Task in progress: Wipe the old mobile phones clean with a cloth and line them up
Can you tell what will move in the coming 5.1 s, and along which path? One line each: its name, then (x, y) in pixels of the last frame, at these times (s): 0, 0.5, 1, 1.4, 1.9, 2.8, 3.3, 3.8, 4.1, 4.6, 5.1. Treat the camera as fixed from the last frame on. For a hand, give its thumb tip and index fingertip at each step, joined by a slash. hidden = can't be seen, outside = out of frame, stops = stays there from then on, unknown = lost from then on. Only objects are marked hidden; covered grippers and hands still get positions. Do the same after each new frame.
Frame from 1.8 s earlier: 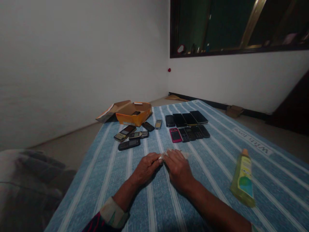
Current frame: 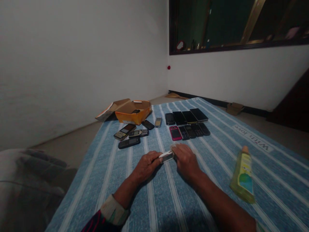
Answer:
white keypad phone: (168, 155) (171, 155) (167, 156) (168, 156) (172, 155) (177, 158) (175, 156) (174, 155) (171, 156) (169, 155) (173, 150)
small whitish cloth: (176, 148) (182, 148) (176, 149) (178, 155) (178, 157) (178, 163) (178, 159) (180, 156) (186, 145) (180, 146) (179, 148)
left hand: (163, 159)/(165, 161) (163, 159)/(165, 162) (164, 159)/(166, 162) (165, 160)/(165, 164) (165, 161)/(164, 166) (167, 169)/(171, 168) (167, 169)/(171, 165) (165, 164)/(166, 166) (165, 162)/(167, 162) (164, 160)/(166, 162) (175, 153)/(172, 159)
right hand: (176, 153)/(169, 150) (186, 150)/(178, 146) (171, 158)/(167, 153) (169, 162)/(166, 155) (168, 165)/(164, 158) (168, 171)/(165, 164) (172, 165)/(169, 161) (169, 163)/(165, 158) (181, 151)/(175, 147) (177, 152)/(170, 148) (182, 147)/(174, 142)

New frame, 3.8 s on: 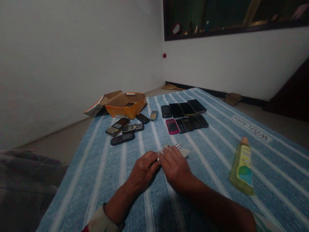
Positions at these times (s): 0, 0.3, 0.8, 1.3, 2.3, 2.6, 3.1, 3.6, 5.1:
small whitish cloth: (177, 151) (183, 139) (176, 141) (176, 143) (174, 140) (174, 144) (174, 145) (174, 147) (172, 155)
left hand: (161, 161)/(162, 163) (161, 159)/(163, 158) (160, 156)/(162, 159) (171, 148)/(168, 155) (170, 148)/(174, 144) (168, 147)/(172, 143) (170, 148)/(172, 145) (168, 147)/(170, 144) (162, 143)/(163, 143)
right hand: (165, 160)/(160, 154) (178, 146)/(171, 142) (174, 147)/(166, 143) (179, 142)/(171, 137) (176, 145)/(166, 139) (178, 143)/(169, 138) (178, 144)/(168, 139) (178, 144)/(169, 139) (170, 152)/(164, 147)

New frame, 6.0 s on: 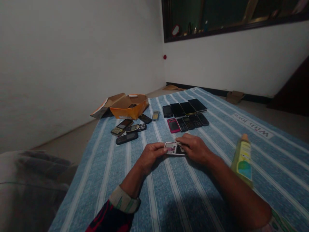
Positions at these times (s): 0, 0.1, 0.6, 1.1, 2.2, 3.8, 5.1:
small whitish cloth: (183, 146) (183, 146) (181, 141) (187, 140) (190, 138) (184, 139) (184, 145)
left hand: (169, 150)/(172, 148) (170, 153)/(172, 150) (171, 156)/(173, 153) (171, 155)/(171, 154) (168, 149)/(168, 148) (165, 149)/(160, 154) (171, 155)/(167, 154)
right hand: (182, 145)/(175, 146) (182, 145)/(176, 146) (178, 149)/(172, 149) (180, 146)/(175, 142) (177, 143)/(172, 137) (188, 138)/(180, 134) (188, 145)/(180, 147)

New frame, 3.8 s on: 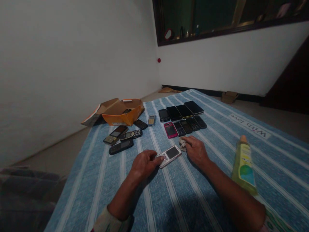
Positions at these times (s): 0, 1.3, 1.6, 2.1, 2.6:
small whitish cloth: (183, 144) (183, 151) (181, 148) (182, 150) (182, 154)
left hand: (163, 157)/(159, 162) (170, 163)/(166, 162) stops
right hand: (187, 143)/(179, 140) (187, 151)/(179, 153) (183, 151)/(177, 152) (185, 150)/(179, 151) (183, 153)/(179, 155)

